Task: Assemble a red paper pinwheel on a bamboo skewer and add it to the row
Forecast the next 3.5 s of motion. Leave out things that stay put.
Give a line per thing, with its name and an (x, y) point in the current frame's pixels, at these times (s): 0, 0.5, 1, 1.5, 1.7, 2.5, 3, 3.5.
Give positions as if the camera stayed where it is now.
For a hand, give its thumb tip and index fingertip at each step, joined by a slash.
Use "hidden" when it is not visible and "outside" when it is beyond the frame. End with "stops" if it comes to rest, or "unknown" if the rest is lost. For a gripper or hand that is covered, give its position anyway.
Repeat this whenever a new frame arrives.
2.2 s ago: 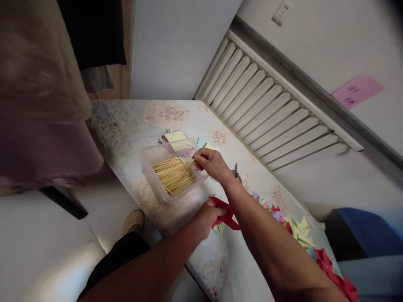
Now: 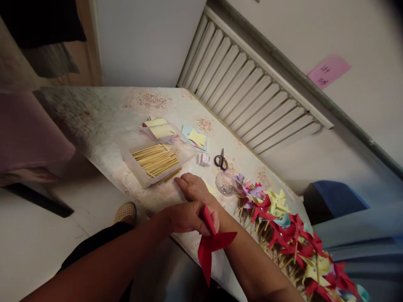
red paper pinwheel: (212, 241) (212, 235) (212, 234) (213, 233) (213, 232) (214, 231) (214, 230) (213, 227)
small bunch of bamboo skewers: (172, 175) hidden hidden hidden hidden (185, 171) (187, 170) (206, 152)
left hand: (213, 238)/(211, 232) (216, 236)/(212, 227) (215, 233)/(211, 226) (216, 233)/(212, 225) (217, 232)/(212, 225) (217, 230)/(211, 224) (214, 229)/(212, 222) (212, 227)/(210, 220)
right hand: (179, 185)/(177, 183) (171, 181)/(169, 179) (172, 180)/(171, 180) (172, 183)/(172, 182) (173, 182)/(172, 182) (184, 170)/(184, 174) (184, 170)/(184, 173) (202, 153)/(203, 154)

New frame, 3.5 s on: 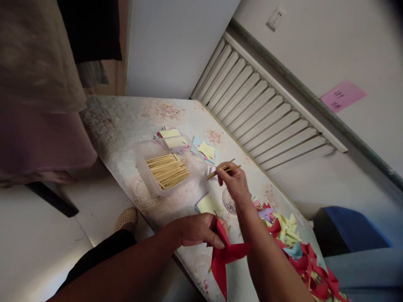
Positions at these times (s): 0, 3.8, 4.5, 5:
right hand: (216, 169)/(216, 170) (169, 180)/(164, 185) (169, 169)/(167, 172) (172, 168)/(168, 168)

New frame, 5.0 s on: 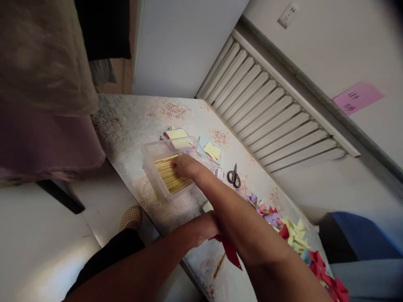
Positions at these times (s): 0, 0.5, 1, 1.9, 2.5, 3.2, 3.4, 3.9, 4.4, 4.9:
red paper pinwheel: hidden (229, 231) (232, 211) (235, 214) (221, 261) outside outside outside outside outside
single bamboo skewer: (220, 265) (220, 265) (220, 265) outside outside outside outside outside outside outside
right hand: (179, 168)/(175, 169) (204, 157)/(197, 158) (249, 248)/(247, 251) unknown

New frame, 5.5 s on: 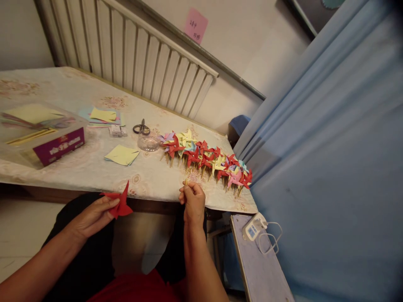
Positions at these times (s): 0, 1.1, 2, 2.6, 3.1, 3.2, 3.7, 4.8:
right hand: (185, 185)/(184, 184) (187, 185)/(187, 188) (188, 186)/(188, 188) (189, 187)/(188, 186) (190, 187)/(189, 188) stops

